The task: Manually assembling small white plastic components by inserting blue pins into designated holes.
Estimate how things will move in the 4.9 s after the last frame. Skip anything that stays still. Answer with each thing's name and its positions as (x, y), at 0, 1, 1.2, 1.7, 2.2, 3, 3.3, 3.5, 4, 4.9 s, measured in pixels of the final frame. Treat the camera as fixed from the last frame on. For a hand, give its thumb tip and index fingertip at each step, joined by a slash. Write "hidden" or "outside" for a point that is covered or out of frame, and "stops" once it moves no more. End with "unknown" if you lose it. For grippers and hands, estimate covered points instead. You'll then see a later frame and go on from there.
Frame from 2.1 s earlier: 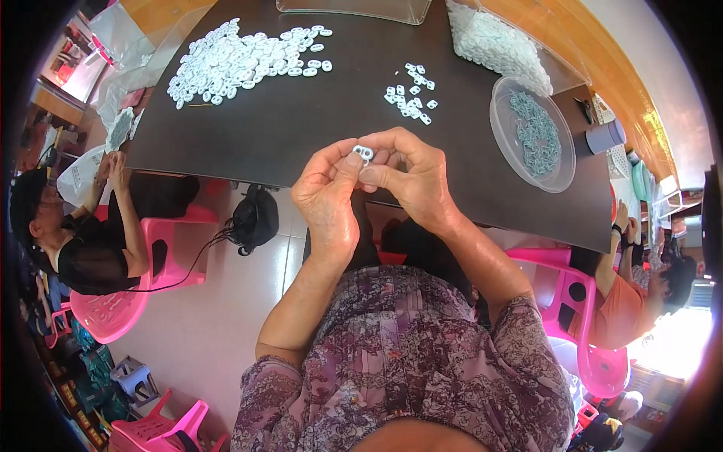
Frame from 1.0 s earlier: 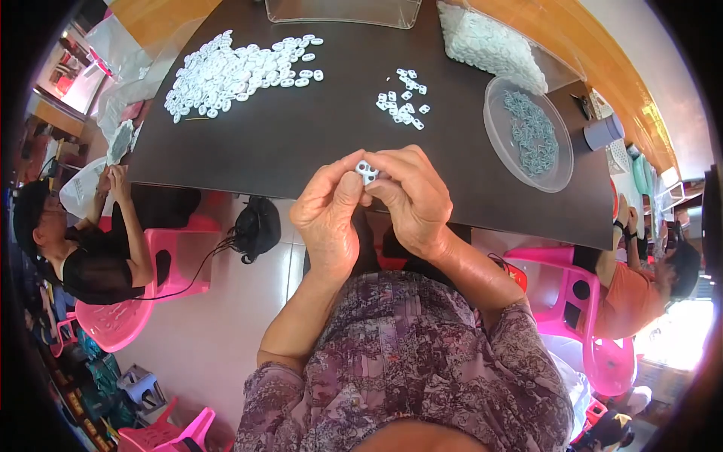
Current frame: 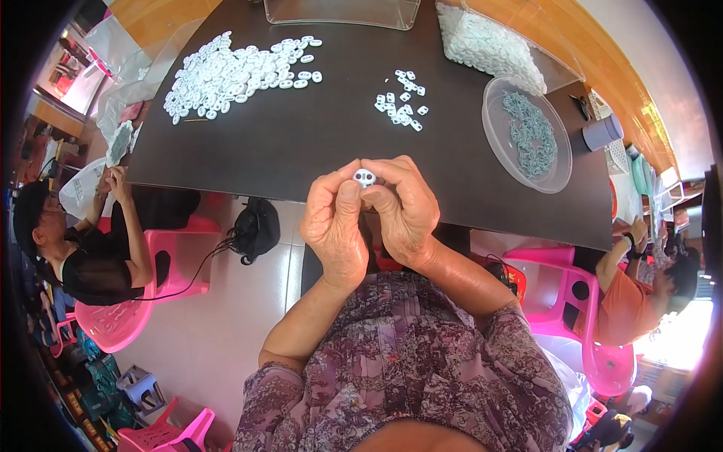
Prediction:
white two-hole cord lock: (364, 177) (364, 180) (387, 147) hidden hidden hidden hidden hidden hidden hidden
left hand: (348, 185)/(353, 169) (354, 185)/(358, 180) (352, 155)/(359, 145) (364, 110)/(382, 101) (370, 113)/(375, 103) (369, 125)/(376, 117) (358, 121)/(360, 116) (355, 119)/(355, 111) (360, 131)/(360, 124) (390, 160)/(389, 157)
right hand: (364, 184)/(368, 162) (365, 182)/(369, 170) (396, 150)/(396, 142) (519, 24)/(518, 18) (531, 68)/(532, 62) (519, 136)/(518, 131) (523, 137)/(523, 132) (517, 141)/(511, 136) (508, 136)/(505, 130) (502, 140)/(504, 140)

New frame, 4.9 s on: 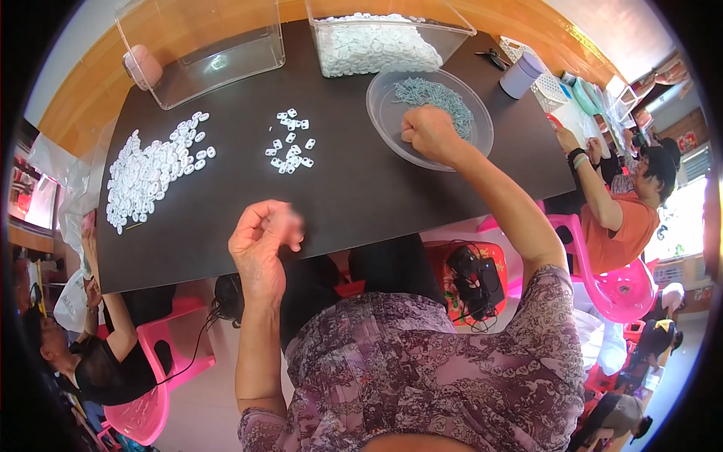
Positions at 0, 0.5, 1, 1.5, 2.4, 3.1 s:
small white plastic insert: hidden hidden hidden (287, 238) (272, 238) (243, 227)
small blue pin: hidden hidden hidden (293, 237) (280, 235) (247, 222)
left hand: (283, 211)/(284, 207) (286, 223)/(286, 211) (291, 226)/(295, 221) (284, 239)/(288, 230) (272, 239)/(276, 232) (242, 228)/(246, 222)
right hand: (408, 132)/(411, 131) (401, 125)/(406, 126) (338, 190)/(334, 186) (302, 232)/(297, 227) (286, 231)/(285, 227) (251, 214)/(252, 212)

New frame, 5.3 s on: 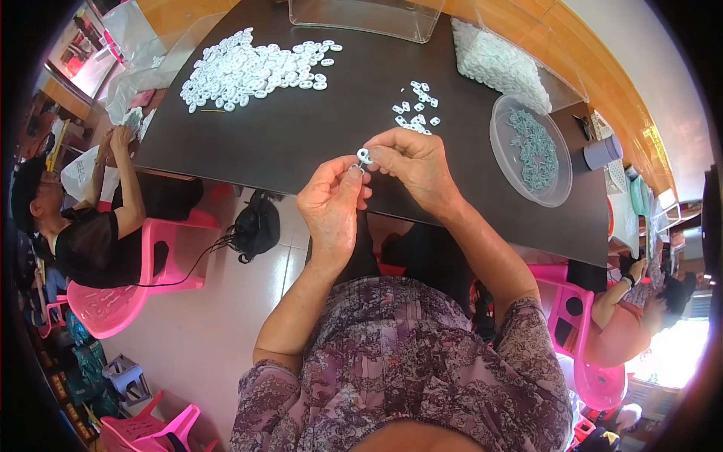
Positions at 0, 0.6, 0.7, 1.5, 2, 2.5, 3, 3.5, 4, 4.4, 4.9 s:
small white plastic insert: (356, 168) (361, 169) (363, 168) (378, 176) (379, 179) (381, 181) (380, 183) (383, 183) (387, 192) (391, 191) hidden
white oval two-hole shell: (364, 156) (364, 162) (367, 162) (379, 168) (381, 171) (382, 173) (380, 175) (384, 176) (388, 187) (392, 186) (502, 79)
left hand: (357, 169)/(360, 158) (362, 170)/(360, 151) (363, 168)/(362, 150) (369, 171)/(371, 157) (374, 179)/(372, 160) (373, 178)/(375, 164) (366, 177)/(370, 168) (371, 180)/(374, 169) (373, 190)/(378, 182) (382, 186)/(383, 185) (368, 166)/(366, 147)
right hand: (373, 152)/(367, 148) (376, 159)/(370, 158) (380, 163)/(376, 157) (385, 180)/(384, 160) (385, 184)/(387, 165) (384, 186)/(386, 164) (379, 187)/(384, 163) (381, 188)/(389, 167) (385, 193)/(394, 175) (390, 189)/(396, 177) (511, 85)/(513, 78)

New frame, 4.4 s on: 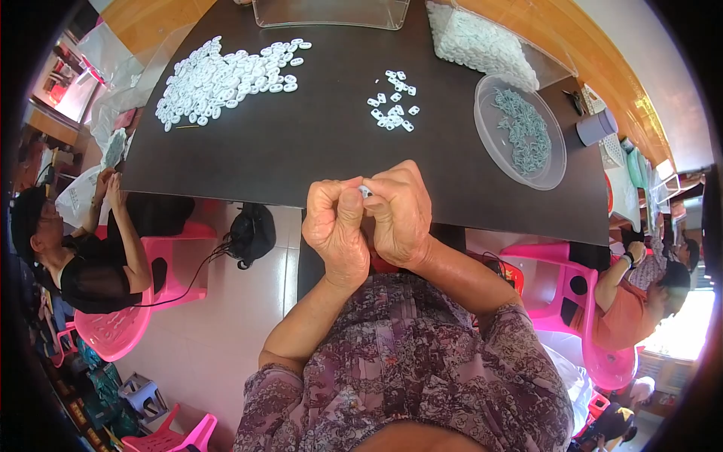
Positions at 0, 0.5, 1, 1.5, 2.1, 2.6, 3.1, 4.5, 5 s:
white oval two-hole shell: (365, 191) (477, 61) hidden hidden hidden hidden hidden hidden hidden
small white plastic insert: hidden (376, 118) hidden hidden (382, 158) (390, 173) (395, 176) (419, 193) (430, 190)
left hand: (355, 192)/(357, 190) (341, 170)/(338, 149) (358, 120)/(371, 112) (348, 134)/(352, 131) (379, 157)/(379, 153) (388, 172)/(389, 166) (391, 174)/(391, 167) (422, 194)/(421, 191) (425, 191)/(425, 190)
right hand: (365, 194)/(369, 180) (489, 66)/(491, 58) (468, 71)/(468, 63) (450, 128)/(449, 122) (442, 172)/(442, 164) (514, 140)/(513, 135) (472, 119)/(469, 114) (434, 197)/(432, 181) (436, 191)/(436, 176)

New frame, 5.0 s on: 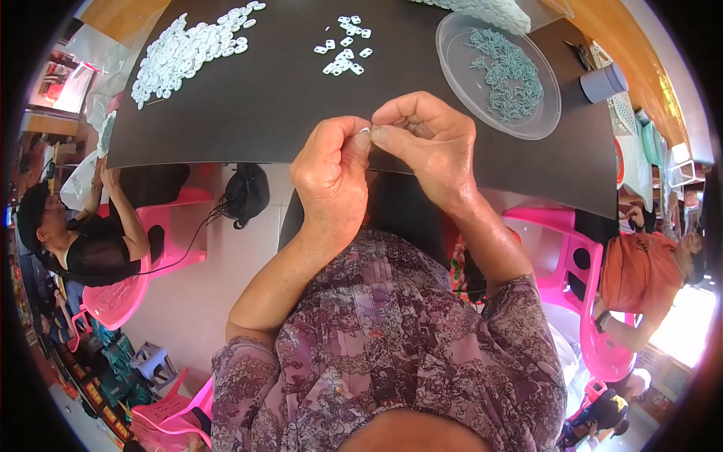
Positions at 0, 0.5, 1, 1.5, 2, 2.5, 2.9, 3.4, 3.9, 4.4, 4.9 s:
small white plastic insert: (365, 131) (355, 126) (333, 127) (284, 121) (259, 101) (256, 101) (256, 105) (256, 104) (253, 108) (262, 114) (287, 127)
white oval two-hole shell: hidden hidden hidden hidden hidden (271, 61) (278, 52) (294, 46) (281, 106) (295, 116) (311, 117)
small blue pin: (371, 129) (361, 127) (340, 127) (291, 120) (266, 95) (261, 96) (263, 100) (263, 99) (261, 103) (271, 108) (295, 123)
left hand: (364, 133)/(363, 132) (358, 129)/(356, 128) (333, 125)/(338, 125) (284, 119)/(289, 115) (256, 101)/(261, 97) (254, 101)/(258, 95) (253, 105)/(256, 100) (254, 103)/(257, 98) (252, 108)/(255, 101) (259, 116)/(263, 107) (283, 129)/(287, 120)
right hand: (377, 132)/(377, 116) (371, 123)/(370, 119) (352, 122)/(346, 123) (303, 108)/(302, 111) (243, 20)/(248, 11) (263, 53)/(257, 37) (294, 49)/(288, 42) (300, 46)/(298, 40) (287, 109)/(287, 99) (303, 120)/(300, 109) (310, 120)/(308, 109)

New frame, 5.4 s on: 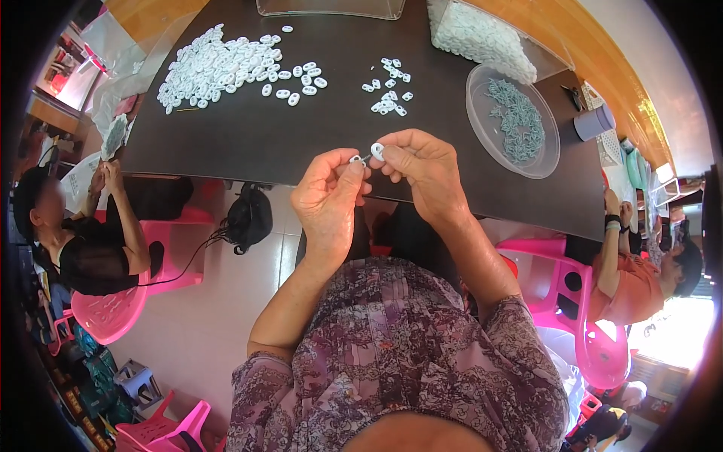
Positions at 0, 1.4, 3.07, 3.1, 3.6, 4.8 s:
small white plastic insert: (357, 160) (358, 164) (360, 182) (360, 183) (353, 188) hidden
white oval two-hole shell: (377, 151) (362, 159) (360, 173) (359, 174) (352, 178) (413, 131)
left hand: (356, 164)/(355, 153) (359, 167)/(358, 152) (355, 178)/(357, 158) (354, 179)/(356, 159) (339, 182)/(346, 167) (292, 126)/(294, 112)
right hand: (387, 149)/(379, 143) (374, 166)/(368, 152) (365, 186)/(368, 163) (364, 187)/(368, 164) (351, 194)/(360, 167) (426, 136)/(425, 128)

